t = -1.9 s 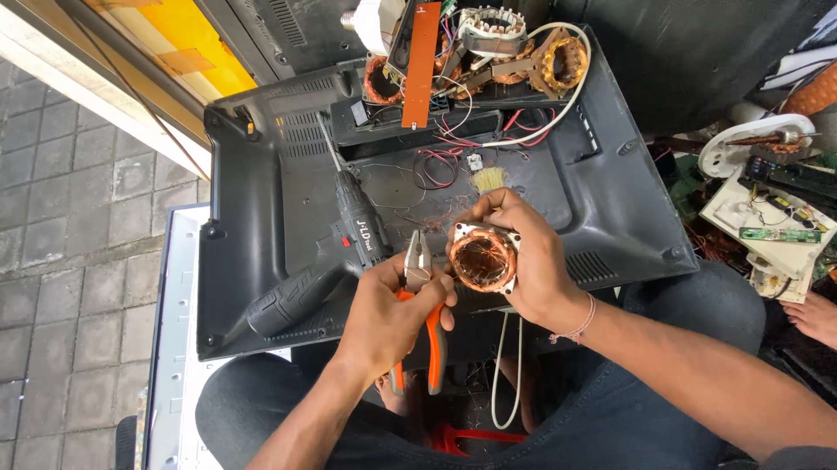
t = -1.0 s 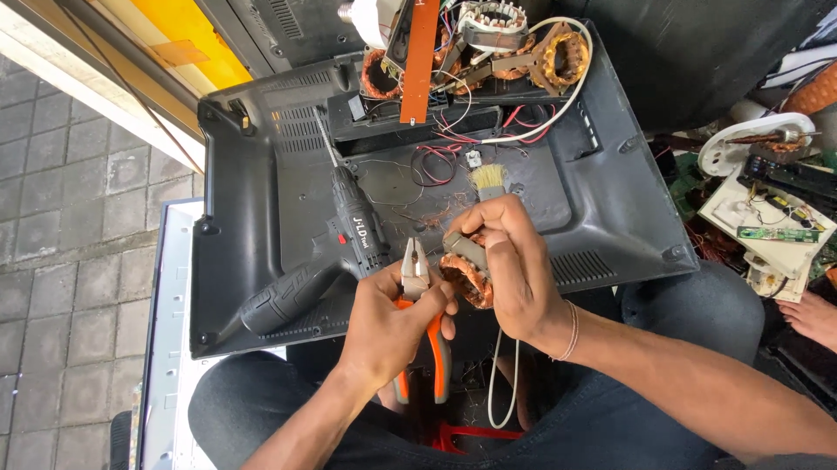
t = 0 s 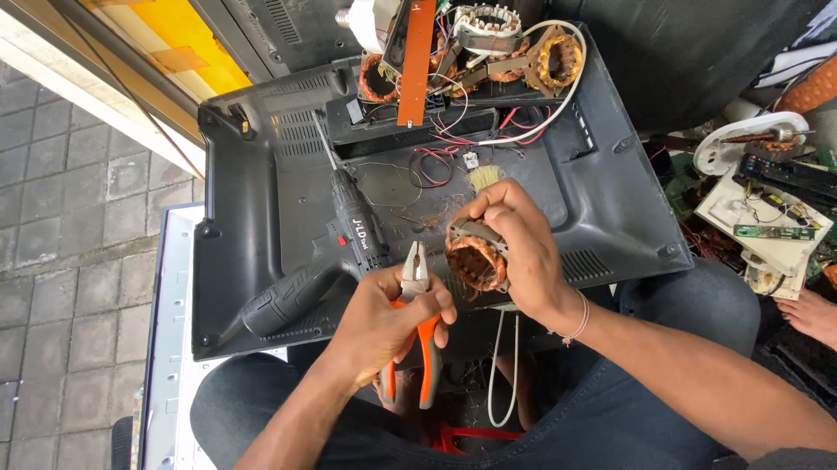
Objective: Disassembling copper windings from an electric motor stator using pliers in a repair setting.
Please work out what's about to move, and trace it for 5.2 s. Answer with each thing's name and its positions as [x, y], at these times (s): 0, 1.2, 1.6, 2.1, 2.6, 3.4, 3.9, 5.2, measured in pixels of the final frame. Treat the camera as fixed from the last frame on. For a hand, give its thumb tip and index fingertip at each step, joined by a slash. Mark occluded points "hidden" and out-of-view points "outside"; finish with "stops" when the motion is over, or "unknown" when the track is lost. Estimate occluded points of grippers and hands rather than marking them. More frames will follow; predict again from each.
orange-handled pliers: [413, 311] [418, 294] [414, 300] [409, 299] [414, 298] [418, 300] [426, 304] [419, 291]
left hand: [456, 291]/[452, 308] [439, 292]/[445, 296] [456, 289]/[448, 274] [446, 281]/[453, 278] [444, 283]/[446, 279] [449, 289]/[437, 277] [455, 292]/[453, 283] [447, 280]/[437, 289]
right hand: [492, 214]/[477, 216] [478, 210]/[466, 217] [475, 213]/[467, 220] [473, 214]/[462, 221] [471, 211]/[459, 224] [471, 210]/[463, 221] [470, 212]/[460, 225] [461, 218]/[454, 231]

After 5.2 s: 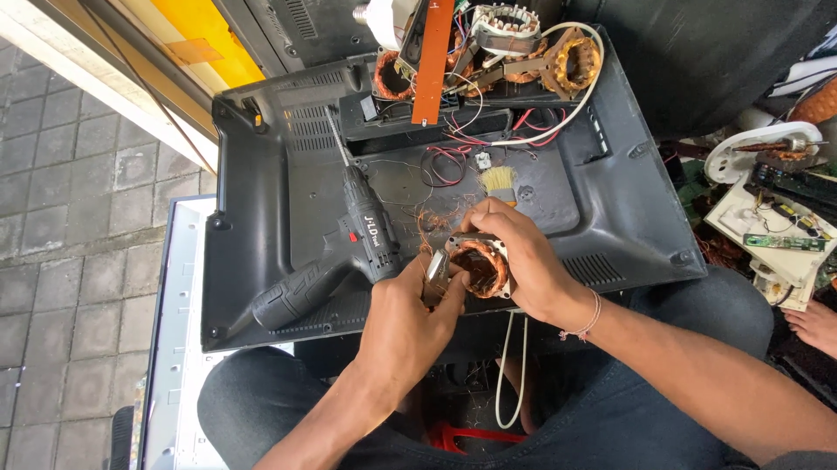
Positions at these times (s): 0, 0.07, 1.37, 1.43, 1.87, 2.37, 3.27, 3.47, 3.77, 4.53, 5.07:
orange-handled pliers: [433, 290] [433, 290] [456, 306] [458, 306] [466, 301] [470, 298] [460, 293] [438, 293] [425, 300] [420, 299] [420, 295]
strand of copper wire: [425, 232] [425, 232] [442, 233] [442, 233] [445, 232] [445, 233] [444, 232] [442, 233] [438, 237] [432, 254] [426, 252]
left hand: [461, 279]/[450, 288] [459, 282]/[453, 284] [462, 302]/[456, 317] [466, 301]/[461, 306] [470, 299]/[460, 302] [470, 299]/[464, 294] [464, 302]/[451, 303] [458, 292]/[457, 311] [457, 294]/[466, 300] [450, 298]/[454, 308] [441, 294]/[439, 313]

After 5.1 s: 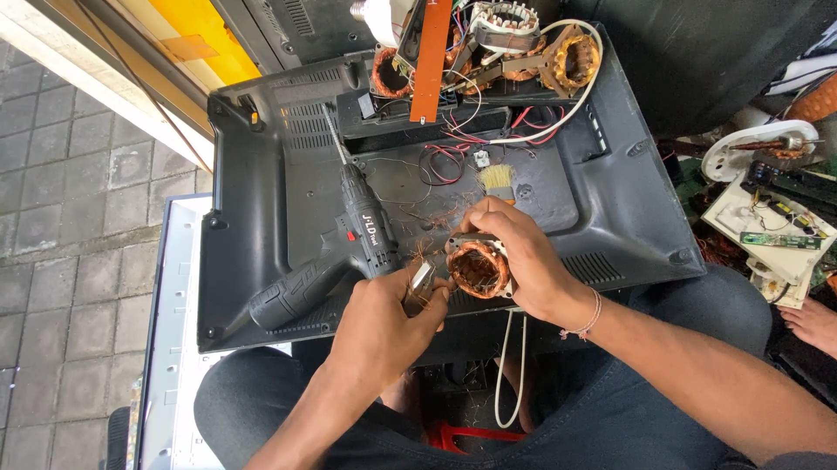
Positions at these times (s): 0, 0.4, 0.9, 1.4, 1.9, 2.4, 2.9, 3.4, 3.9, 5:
orange-handled pliers: [417, 295] [451, 305] [456, 315] [434, 304] [450, 315] [429, 332] [425, 302] [452, 310] [462, 317] [417, 295]
square motor stator with copper windings: [479, 266] [479, 264] [483, 260] [483, 260] [482, 261] [492, 250] [488, 258] [477, 277] [477, 276] [484, 271]
strand of copper wire: [424, 252] [434, 250] [448, 271] [426, 257] [446, 263] [433, 261] [438, 257] [447, 256] [452, 254] [436, 244]
left hand: [438, 294]/[437, 313] [443, 308]/[433, 305] [450, 319]/[461, 297] [453, 302]/[434, 314] [449, 314]/[450, 303] [452, 309]/[439, 317] [448, 295]/[452, 280] [452, 315]/[458, 294] [454, 321]/[458, 305] [459, 288]/[450, 284]
right hand: [478, 215]/[470, 231] [478, 215]/[470, 231] [487, 209]/[481, 226] [487, 212]/[478, 224] [489, 208]/[478, 225] [503, 198]/[489, 213] [498, 208]/[482, 223] [474, 230]/[462, 249] [474, 228]/[463, 249] [491, 215]/[475, 237]

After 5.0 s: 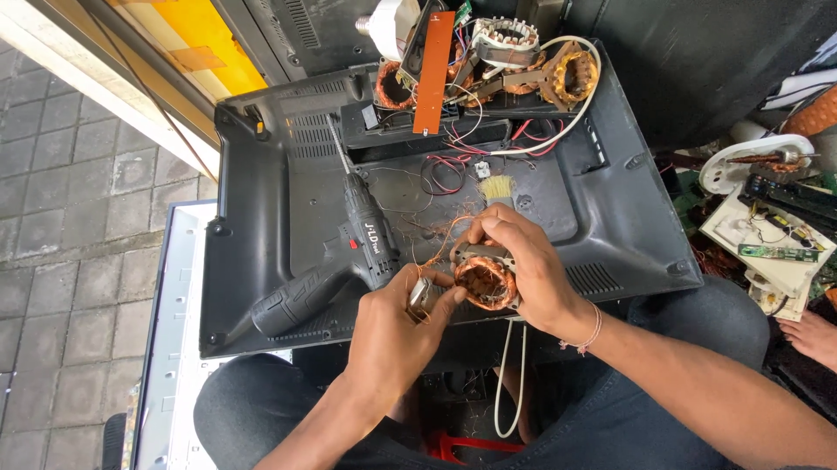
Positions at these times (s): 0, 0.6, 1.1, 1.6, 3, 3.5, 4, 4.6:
orange-handled pliers: [418, 300] [422, 301] [422, 302] [428, 303] [440, 319] [389, 298] [426, 298] [408, 296]
strand of copper wire: [438, 251] [439, 249] [443, 252] [441, 259] [451, 274] [397, 242] [408, 232] [398, 234]
left hand: [460, 295]/[451, 290] [446, 295]/[443, 297] [456, 295]/[455, 288] [454, 302]/[456, 304] [460, 320]/[442, 331] [423, 275]/[429, 272] [468, 295]/[453, 274] [439, 283]/[431, 304]
right hand: [492, 223]/[477, 245] [485, 214]/[471, 243] [488, 210]/[469, 235] [485, 214]/[471, 239] [484, 214]/[473, 237] [482, 213]/[464, 241] [472, 217]/[453, 255] [474, 216]/[455, 250]

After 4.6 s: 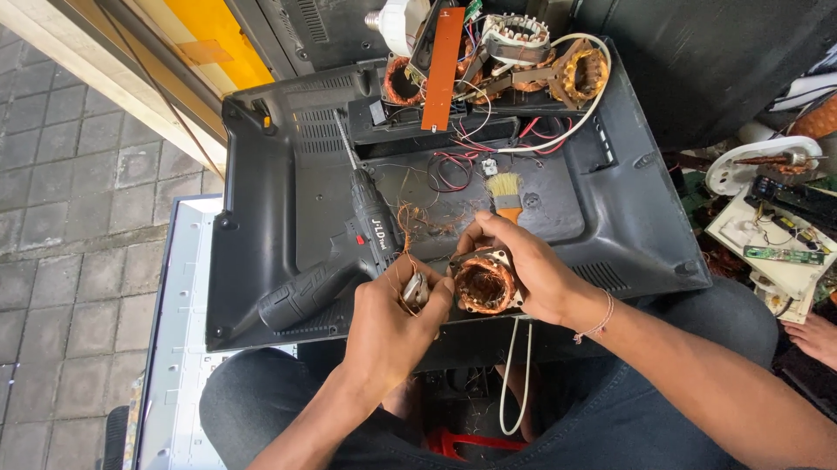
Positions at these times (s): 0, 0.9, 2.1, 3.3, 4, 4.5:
orange-handled pliers: [415, 295] [436, 314] [471, 319] [468, 310] [472, 325] [457, 316]
square motor stator with copper windings: [485, 282] [492, 279] [488, 281] [483, 281] [486, 277] [477, 242]
strand of copper wire: [405, 232] [427, 248] [453, 295] [444, 279] [431, 276] [402, 267]
left hand: [446, 283]/[438, 304] [471, 304]/[465, 296] [501, 309]/[497, 302] [496, 306]/[497, 300] [479, 327]/[481, 300] [497, 314]/[460, 265]
right hand: [482, 216]/[462, 249] [494, 218]/[478, 248] [494, 221]/[470, 256] [488, 220]/[455, 247] [495, 209]/[471, 244] [497, 202]/[464, 221]

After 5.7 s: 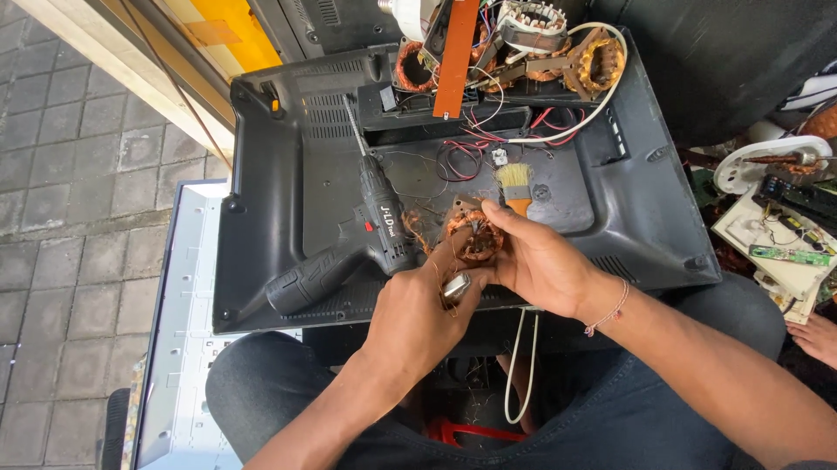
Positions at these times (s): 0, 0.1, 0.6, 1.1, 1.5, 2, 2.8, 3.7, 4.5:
orange-handled pliers: [454, 290] [453, 290] [444, 283] [434, 286] [416, 290] [409, 283] [433, 258] [385, 250] [404, 267]
square motor stator with copper windings: [473, 232] [474, 236] [470, 234] [467, 232] [469, 228] [485, 220] [486, 212] [533, 197] [523, 191]
strand of copper wire: [416, 232] [418, 227] [411, 235] [415, 223] [428, 210] stops
left hand: [480, 285]/[466, 233] [479, 284]/[470, 244] [476, 274]/[473, 228] [471, 261]/[470, 261] [454, 256]/[460, 259] [444, 246]/[443, 239] [436, 254]/[437, 216] [397, 246]/[417, 231] [407, 256]/[441, 243]
right hand: [485, 202]/[461, 216] [482, 203]/[459, 219] [483, 202]/[457, 219] [457, 214]/[462, 232] [461, 220]/[469, 229] [490, 199]/[476, 208] [506, 186]/[486, 188] [562, 184]/[526, 187] [541, 185]/[517, 173]

